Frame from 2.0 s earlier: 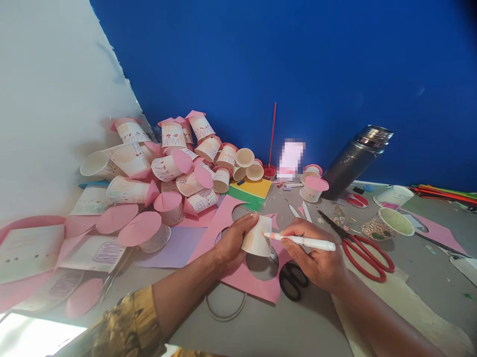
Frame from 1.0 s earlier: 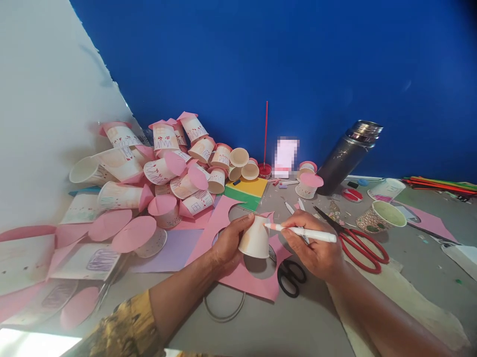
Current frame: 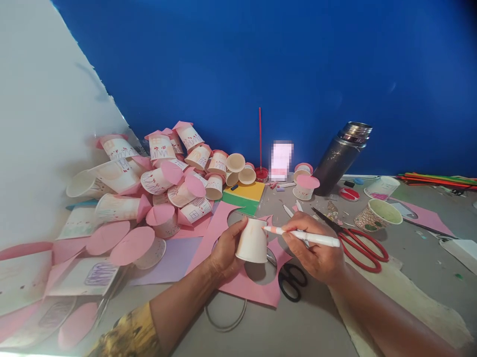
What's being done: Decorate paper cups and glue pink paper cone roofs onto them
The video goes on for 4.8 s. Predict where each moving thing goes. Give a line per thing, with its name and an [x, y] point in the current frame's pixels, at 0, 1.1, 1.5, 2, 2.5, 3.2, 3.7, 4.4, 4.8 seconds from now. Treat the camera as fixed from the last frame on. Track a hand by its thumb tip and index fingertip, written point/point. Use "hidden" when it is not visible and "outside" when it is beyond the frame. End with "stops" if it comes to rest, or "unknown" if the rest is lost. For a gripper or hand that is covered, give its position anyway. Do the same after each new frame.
white marker with peach tip: [303, 235] [305, 240] [300, 245] [303, 241] [302, 252] [300, 254] [304, 250] [303, 258] [310, 221]
right hand: [286, 233]/[283, 235] [288, 236]/[285, 240] [284, 240]/[281, 245] [285, 237]/[283, 241] [282, 247]/[279, 250] [279, 249]/[278, 253] [284, 244]/[285, 251] [280, 250]/[280, 255] [293, 219]/[291, 218]

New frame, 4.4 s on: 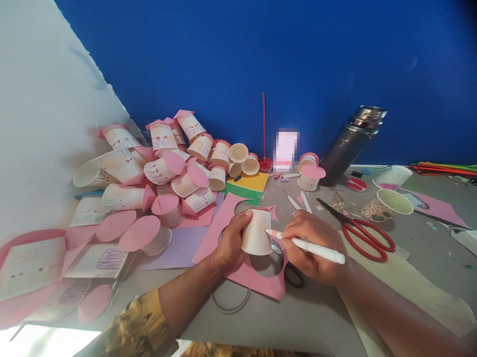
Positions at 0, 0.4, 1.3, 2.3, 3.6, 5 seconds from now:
white paper cup: [257, 233] [253, 222] [250, 207] [257, 204] [262, 214] [264, 215]
white marker with peach tip: [307, 246] [316, 209] [281, 220] stops
white marker with purple end: [306, 202] [306, 202] [306, 202] [313, 173] [298, 121] [302, 120]
left hand: [252, 209]/[266, 213] [244, 203]/[260, 206] [248, 202]/[254, 199] [252, 207]/[260, 196] [262, 227]/[265, 196] [263, 228]/[267, 198]
right hand: [284, 238]/[284, 243] [297, 207]/[295, 207] [307, 203]/[306, 206] [306, 206]/[309, 199] [295, 208]/[293, 205] [295, 204]/[293, 205]

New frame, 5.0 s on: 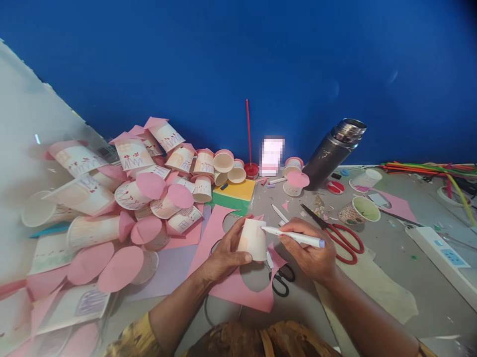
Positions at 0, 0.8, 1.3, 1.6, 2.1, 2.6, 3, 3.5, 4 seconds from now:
right hand: [282, 233]/[281, 234] [285, 232]/[283, 233] [285, 236]/[284, 239] [285, 237]/[284, 241] [284, 241]/[283, 244] [281, 240]/[280, 245] [284, 237]/[283, 242] stops

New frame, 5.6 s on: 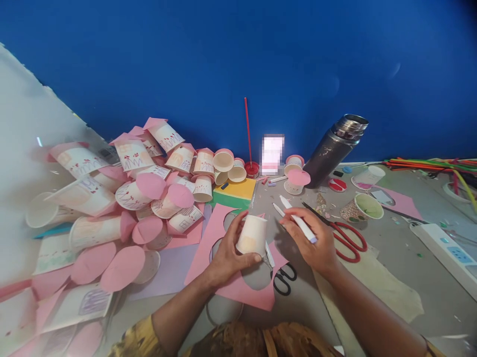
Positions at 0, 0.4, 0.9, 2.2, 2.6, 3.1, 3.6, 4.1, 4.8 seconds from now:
white paper cup: [252, 236] [258, 245] [264, 220] [251, 243] [250, 244] [249, 242] [251, 246] stops
white marker with purple end: [300, 221] [283, 225] [288, 216] [300, 240] stops
left hand: [262, 257]/[248, 212] [265, 273]/[254, 217] [249, 236]/[250, 237] [235, 228]/[235, 235] stops
right hand: [289, 223]/[285, 216] [271, 237]/[270, 220] [282, 218]/[277, 208] [292, 242]/[287, 240] [293, 244]/[286, 243] [293, 245]/[287, 245] [296, 241]/[289, 239] stops

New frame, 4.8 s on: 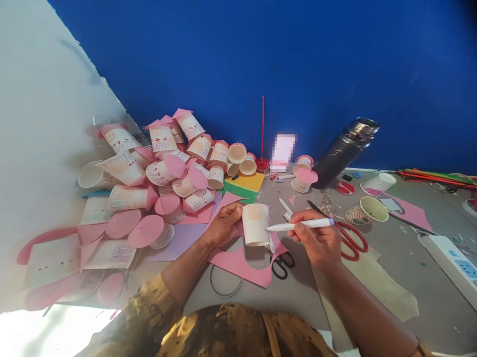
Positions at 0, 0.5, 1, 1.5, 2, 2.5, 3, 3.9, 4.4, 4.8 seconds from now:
white paper cup: [256, 224] [256, 224] [256, 226] [255, 225] [253, 225] [252, 223] [253, 224] [263, 220] [257, 212] [257, 213]
white marker with purple end: [300, 225] [304, 222] [302, 222] [303, 221] [301, 223] [304, 225] [301, 226] [286, 211] [294, 234] [290, 235]
left hand: [245, 209]/[243, 216] [244, 210]/[243, 216] [244, 210]/[243, 216] [243, 210]/[240, 216] [242, 209]/[243, 212] [242, 209]/[241, 213] [242, 209]/[241, 213] [263, 243]/[259, 200] [259, 230]/[254, 196] [260, 233]/[253, 196]
right hand: [294, 223]/[289, 225] [298, 221]/[292, 222] [296, 220]/[291, 222] [298, 219]/[293, 222] [296, 221]/[290, 225] [297, 223]/[291, 225] [296, 221]/[291, 225] [268, 234]/[277, 203] [281, 231]/[276, 227] [277, 232]/[270, 229]

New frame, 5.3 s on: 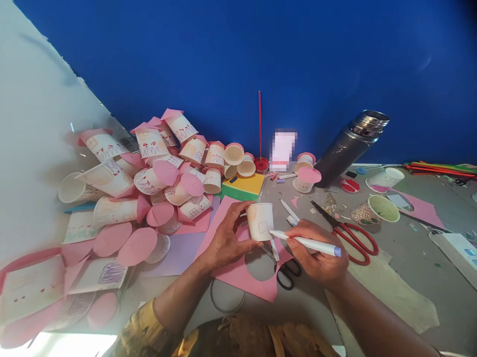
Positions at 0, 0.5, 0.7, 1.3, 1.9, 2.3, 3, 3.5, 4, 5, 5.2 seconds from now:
white paper cup: [260, 221] [262, 226] stops
left hand: [263, 244]/[253, 204] [264, 246]/[260, 207] [265, 247]/[261, 208] [267, 249]/[260, 209] [266, 249]/[260, 209] [267, 250]/[258, 208] [267, 254]/[260, 210] stops
right hand: [291, 237]/[286, 239] [286, 240]/[280, 241] [285, 240]/[278, 242] [288, 236]/[284, 239] [290, 234]/[288, 238] [295, 232]/[291, 236] [294, 233]/[291, 237] [295, 237]/[292, 242] [297, 239]/[291, 246] [293, 240]/[289, 247] [292, 242]/[287, 249]

